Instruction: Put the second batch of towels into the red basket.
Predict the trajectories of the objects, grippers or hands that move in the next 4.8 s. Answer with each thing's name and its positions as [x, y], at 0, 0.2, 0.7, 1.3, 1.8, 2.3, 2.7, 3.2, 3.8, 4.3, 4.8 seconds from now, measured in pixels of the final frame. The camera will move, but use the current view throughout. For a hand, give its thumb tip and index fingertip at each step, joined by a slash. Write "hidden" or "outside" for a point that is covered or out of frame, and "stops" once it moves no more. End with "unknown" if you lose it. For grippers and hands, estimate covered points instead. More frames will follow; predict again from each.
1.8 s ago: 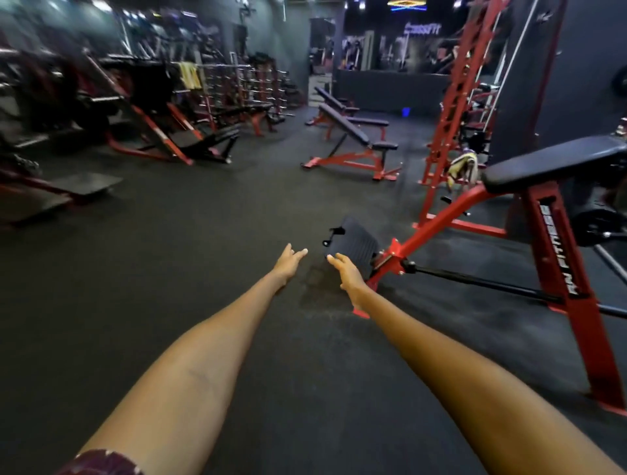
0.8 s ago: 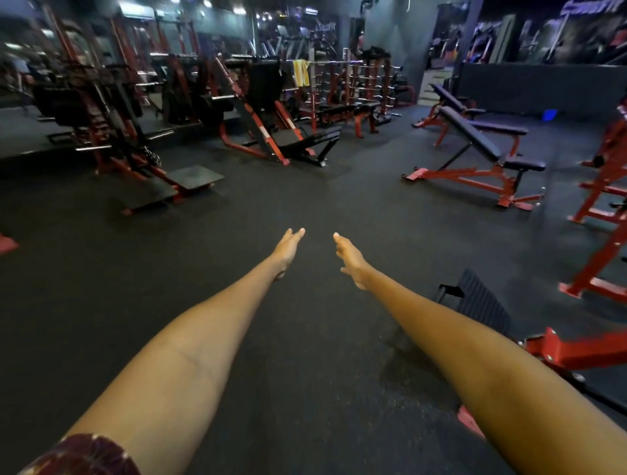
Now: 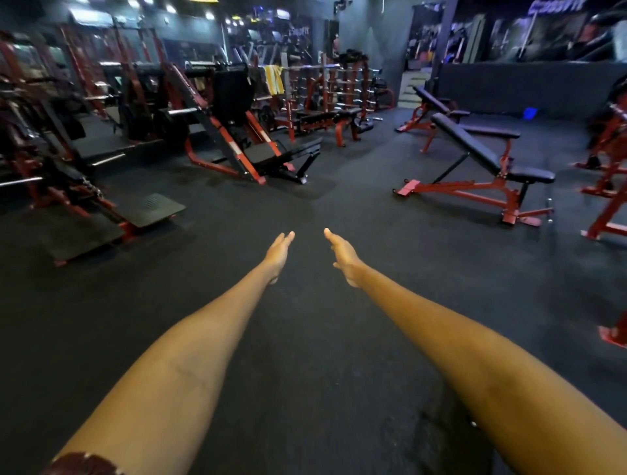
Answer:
left hand: [295, 231]/[284, 231] [314, 211]/[304, 213] [334, 165]/[326, 168] [331, 139]/[331, 140] [342, 126]/[341, 128] [344, 113]/[343, 115] [343, 103]/[344, 104] [340, 101]/[337, 105] [333, 95]/[330, 98] [326, 93]/[323, 96] [311, 90]/[307, 93]
right hand: [323, 230]/[324, 233] [330, 206]/[331, 210] [348, 161]/[348, 167] [350, 134]/[352, 142] [359, 118]/[359, 125] [355, 107]/[355, 112] [354, 98]/[354, 104] [351, 93]/[351, 98] [343, 91]/[343, 95] [335, 89]/[335, 93] [318, 85]/[316, 88]

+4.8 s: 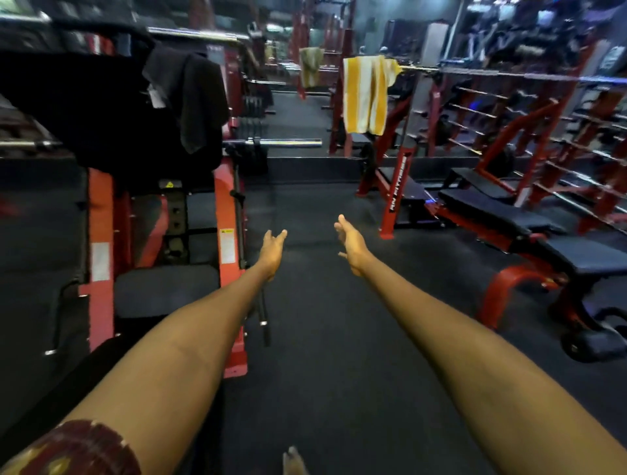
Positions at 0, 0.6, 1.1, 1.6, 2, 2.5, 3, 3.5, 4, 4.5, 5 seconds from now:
dark gray towel: [189, 93] [189, 93] [189, 93] [188, 91] [188, 98] [196, 97] [207, 111] [191, 149] [176, 211] [216, 313] outside
left hand: [284, 230]/[269, 229] [258, 158]/[247, 161] [224, 112]/[207, 115] [203, 81]/[180, 74] [202, 83]/[182, 62] [210, 78]/[178, 71] [216, 104]/[204, 92] [187, 147]/[180, 147] [167, 180]/[176, 171] [218, 273]/[200, 315] outside
right hand: [338, 216]/[334, 223] [288, 142]/[284, 150] [243, 97]/[237, 106] [208, 69]/[209, 68] [212, 74]/[215, 74] [214, 104]/[222, 96] [210, 63]/[219, 78] [185, 118]/[191, 129] [208, 190]/[174, 179] [221, 273]/[195, 283] outside

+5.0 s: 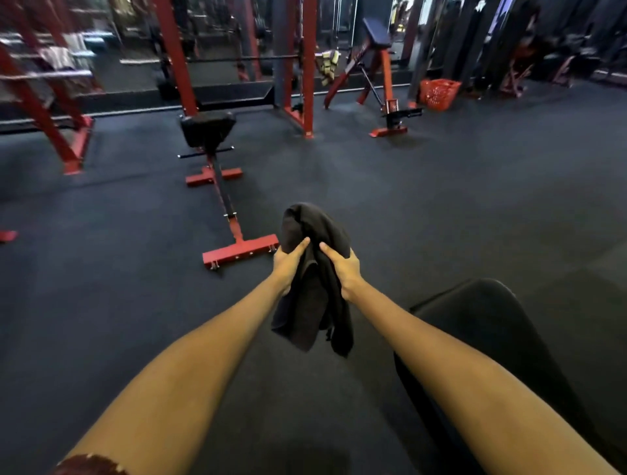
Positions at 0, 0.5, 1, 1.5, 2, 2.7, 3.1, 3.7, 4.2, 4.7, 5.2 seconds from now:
dark gray towel: [313, 279] [326, 211] [337, 156] [335, 116] [343, 95] [337, 73] [343, 69] [346, 61] [342, 56] [334, 51] [329, 52]
left hand: [310, 240]/[305, 240] [324, 182]/[320, 193] [334, 131]/[329, 142] [336, 98]/[331, 105] [342, 80]/[338, 87] [335, 62]/[333, 66] [342, 58]/[339, 63] [343, 49]/[341, 56] [341, 48]/[338, 53] [333, 45]/[329, 47] [325, 48]/[322, 52]
right hand: [318, 246]/[326, 242] [334, 179]/[335, 185] [345, 132]/[346, 141] [344, 99]/[347, 106] [349, 80]/[350, 85] [342, 61]/[342, 66] [348, 59]/[348, 63] [349, 52]/[348, 56] [343, 49]/[343, 51] [335, 46]/[334, 48] [330, 45]/[333, 50]

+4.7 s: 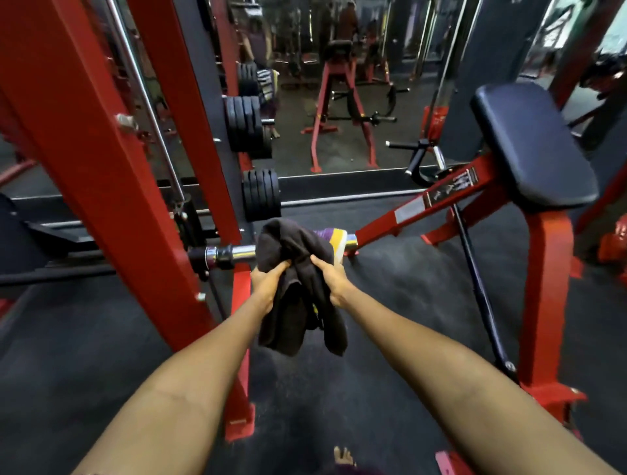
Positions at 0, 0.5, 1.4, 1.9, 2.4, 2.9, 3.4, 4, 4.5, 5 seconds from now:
dark gray towel: [299, 287] [291, 264] [283, 270] [285, 266] [292, 276] [326, 281] [493, 388] outside hidden hidden
purple, yellow and white striped towel: [333, 243] [330, 276] [315, 260] [320, 255] [326, 252] [373, 288] [551, 413] outside hidden outside
left hand: [292, 260]/[281, 259] [272, 245]/[264, 250] [265, 253]/[256, 255] [268, 239]/[269, 243] [293, 242]/[282, 239] [341, 243]/[329, 236] [558, 352]/[516, 325] outside unknown
right hand: [307, 258]/[311, 256] [309, 219]/[329, 228] [303, 229]/[321, 229] [292, 228]/[303, 228] [325, 232]/[316, 232] [349, 249]/[357, 243] [546, 357]/[560, 357] outside unknown

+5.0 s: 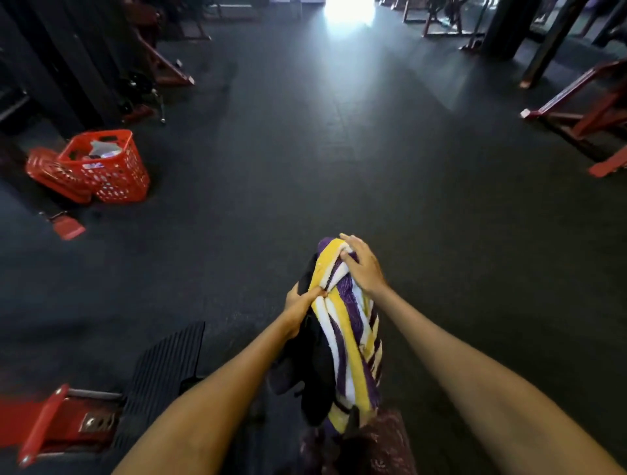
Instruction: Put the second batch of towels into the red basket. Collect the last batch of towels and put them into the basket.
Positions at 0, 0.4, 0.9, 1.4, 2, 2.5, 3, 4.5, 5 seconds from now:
dark gray towel: [306, 353] [323, 243] [265, 163] [207, 102] [163, 60] [111, 49] [79, 47] [98, 144] [83, 122]
purple, yellow and white striped towel: [346, 318] [336, 201] [264, 134] [205, 85] [159, 51] [111, 42] [75, 48] [90, 143] [61, 93]
left hand: [324, 292]/[317, 281] [306, 210]/[299, 210] [247, 157]/[240, 158] [195, 106]/[182, 107] [151, 70]/[137, 80] [104, 62]/[95, 73] [70, 64]/[61, 76] [105, 148]/[95, 154] unknown
right hand: [339, 253]/[342, 229] [307, 215]/[308, 177] [249, 153]/[263, 138] [198, 111]/[201, 114] [156, 83]/[156, 89] [113, 73]/[114, 77] [78, 76]/[82, 87] [106, 147]/[98, 152] [46, 104]/[47, 109]

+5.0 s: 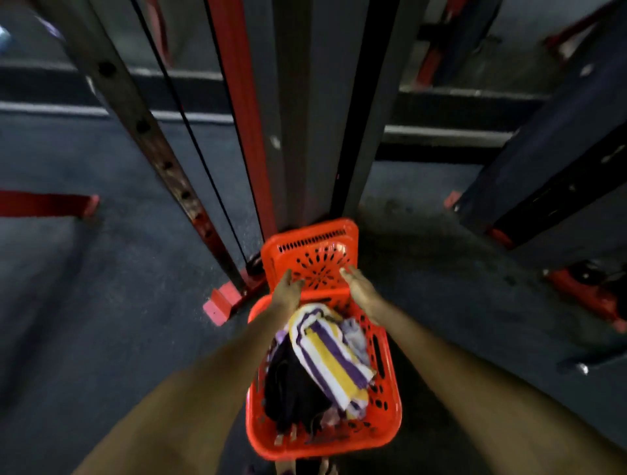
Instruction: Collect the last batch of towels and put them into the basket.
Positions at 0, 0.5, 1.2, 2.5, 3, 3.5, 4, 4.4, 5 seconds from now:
right hand: [342, 276]/[348, 270] [208, 87]/[225, 97] unknown

